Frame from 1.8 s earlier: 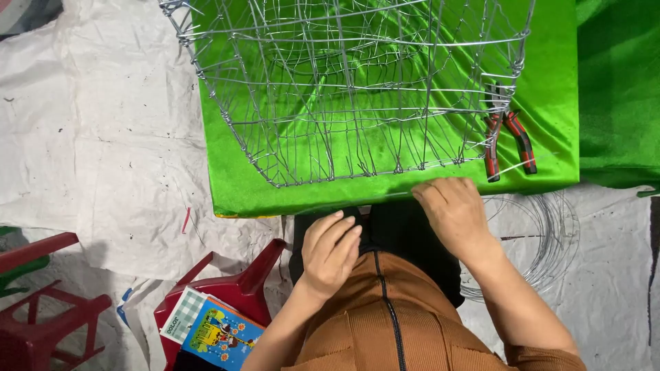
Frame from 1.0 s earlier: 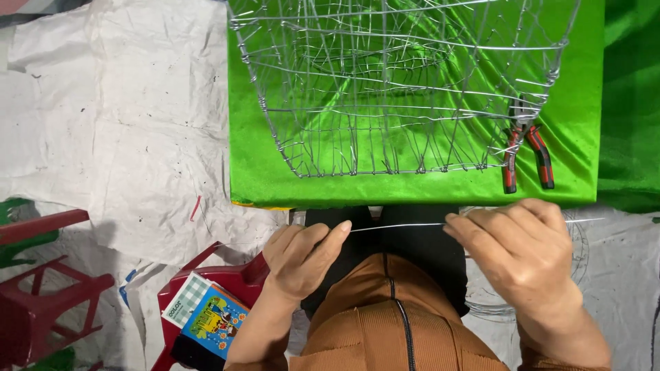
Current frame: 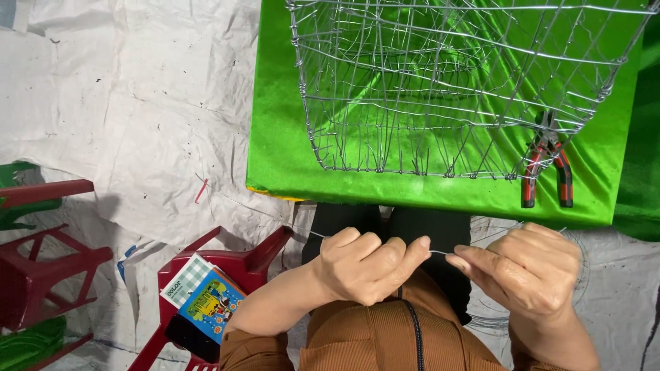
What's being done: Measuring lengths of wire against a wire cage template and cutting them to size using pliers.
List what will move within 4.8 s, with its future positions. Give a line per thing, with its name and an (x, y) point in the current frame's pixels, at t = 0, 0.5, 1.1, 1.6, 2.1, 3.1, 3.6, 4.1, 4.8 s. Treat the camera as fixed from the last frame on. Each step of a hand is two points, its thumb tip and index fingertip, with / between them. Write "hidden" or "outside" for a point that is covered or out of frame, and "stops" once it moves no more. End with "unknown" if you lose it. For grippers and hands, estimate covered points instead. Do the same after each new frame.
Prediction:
length of silver wire: (371, 243) (363, 202) (353, 187) (338, 194) (348, 185) (355, 171) (351, 168) (357, 171) (380, 171)
red and black pliers: (548, 154) (548, 154) (548, 154) (548, 154) (548, 154) (548, 154) (550, 158) (650, 217) (578, 224)
left hand: (422, 243)/(426, 241) (411, 190)/(411, 198) (384, 170)/(397, 175) (418, 167)/(427, 170) (422, 165)/(442, 162) (428, 159)/(444, 157) (424, 159)/(442, 157) (425, 158)/(436, 160) (444, 162)/(456, 167)
right hand: (448, 255)/(463, 252) (494, 240)/(510, 236) (594, 196)/(597, 194) (574, 176)/(584, 173) (591, 170)/(596, 168) (514, 169)/(544, 164) (533, 170)/(545, 169) (595, 227)/(614, 218) (544, 261)/(537, 234)

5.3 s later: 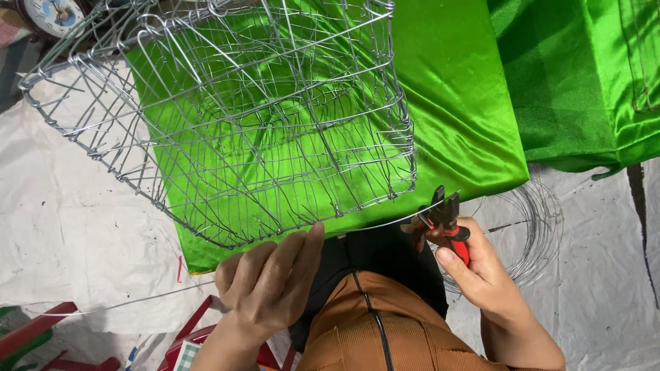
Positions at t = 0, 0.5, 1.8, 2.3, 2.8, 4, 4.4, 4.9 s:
length of silver wire: (242, 269) (241, 273) (235, 289) (237, 286) (237, 284) (251, 278) (270, 285) (271, 288)
red and black pliers: (443, 229) (446, 231) (440, 245) (445, 250) (444, 251) (449, 269) (460, 352) (459, 369)
left hand: (310, 235)/(320, 230) (312, 238)/(320, 233) (306, 252)/(317, 241) (309, 247)/(317, 241) (307, 241)/(314, 242) (314, 245)/(315, 254) (314, 267)/(321, 271) (310, 278)/(318, 275)
right hand: (441, 251)/(433, 235) (442, 250)/(440, 240) (441, 254)/(431, 237) (442, 257)/(433, 244) (442, 256)/(430, 242) (447, 269)/(441, 264) (467, 297)/(437, 295) (465, 292)/(439, 304)

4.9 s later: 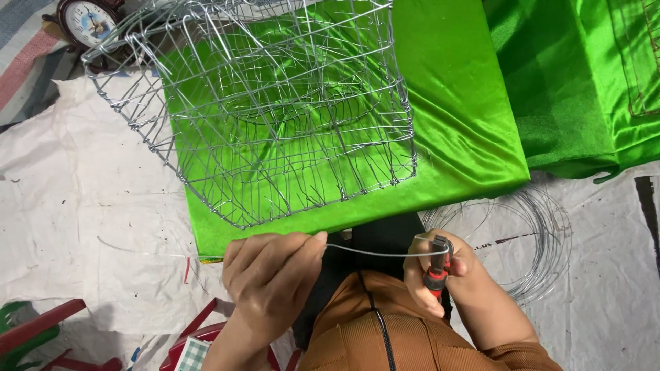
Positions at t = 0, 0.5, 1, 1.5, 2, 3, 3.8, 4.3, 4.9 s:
length of silver wire: (278, 251) (273, 273) (254, 277) (262, 271) (264, 278) (270, 264) (268, 286) (261, 289) (253, 298)
red and black pliers: (437, 270) (417, 282) (409, 275) (420, 259) (415, 234) (410, 243) stops
left hand: (314, 244)/(322, 243) (384, 272)/(380, 257) (345, 248)/(350, 236) (341, 256)/(346, 243) (352, 244)/(354, 240) (359, 243)/(362, 235) (365, 244)/(371, 235) stops
right hand: (461, 268)/(436, 282) (434, 278)/(408, 299) (423, 284)/(400, 293) (426, 277)/(412, 274) (415, 255)/(417, 237) (407, 264)/(403, 242) (402, 265)/(406, 257) stops

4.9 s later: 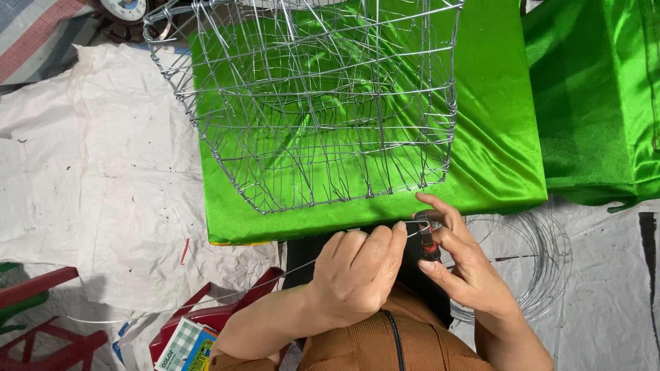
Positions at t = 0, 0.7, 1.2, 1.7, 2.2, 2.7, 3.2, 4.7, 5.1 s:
left hand: (394, 239)/(403, 226) (403, 233)/(404, 224) (402, 233)/(405, 222) (405, 228)/(408, 222) (402, 232)/(407, 221) (408, 229)/(410, 221) (412, 228)/(412, 218) (405, 227)/(413, 216) (405, 223)/(412, 217)
right hand: (422, 262)/(426, 256) (423, 264)/(427, 259) (424, 263)/(428, 261) (431, 265)/(421, 257) (424, 264)/(426, 260) (424, 261)/(421, 255) (428, 263)/(411, 241) (425, 259)/(420, 256) (423, 260)/(421, 259)

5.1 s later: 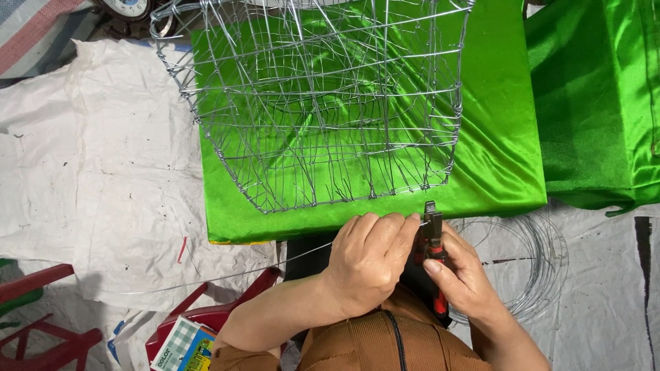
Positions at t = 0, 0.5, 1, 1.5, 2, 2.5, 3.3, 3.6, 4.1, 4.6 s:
length of silver wire: (273, 266) (277, 261) (277, 254) (286, 245) (270, 240) (264, 263) (266, 246) (266, 234) (275, 222) (296, 257)
red and black pliers: (434, 246) (435, 245) (436, 243) (434, 242) (451, 250) (469, 178) (461, 174) stops
left hand: (410, 224)/(417, 217) (411, 220)/(418, 216) (409, 218)/(414, 210) (412, 214)/(416, 207) (379, 208)/(389, 197) (389, 227)/(395, 216) (366, 211)/(380, 199) (350, 199)/(355, 188) (391, 202)/(393, 195) (432, 215)/(430, 209)
right hand: (426, 261)/(424, 260) (430, 260)/(423, 255) (430, 257)/(424, 252) (428, 256)/(428, 258) (455, 267)/(424, 249) (460, 183)/(472, 184) (450, 179)/(467, 177) (464, 176)/(475, 168) (466, 231)/(470, 217) (445, 210)/(445, 207)

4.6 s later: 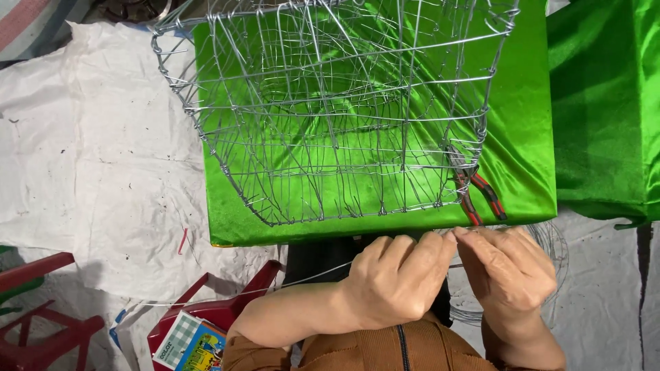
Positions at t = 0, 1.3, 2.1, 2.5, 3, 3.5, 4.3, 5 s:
length of silver wire: (304, 279) (309, 217) (299, 214) (319, 202) (322, 198) (325, 196) (353, 206) (341, 189)
left hand: (450, 246)/(447, 239) (346, 211)/(365, 206) (329, 206)/(334, 209) (256, 207)/(263, 211) (261, 207)/(254, 205) (266, 206)/(246, 179) (274, 218)/(248, 186) (257, 213)/(258, 197)
right hand: (460, 234)/(460, 231) (481, 186)/(485, 166) (460, 180)/(470, 181) (472, 174)/(480, 176) (483, 173)/(492, 172) (487, 170)/(513, 161) (510, 168)/(521, 159) (480, 182)/(483, 172)

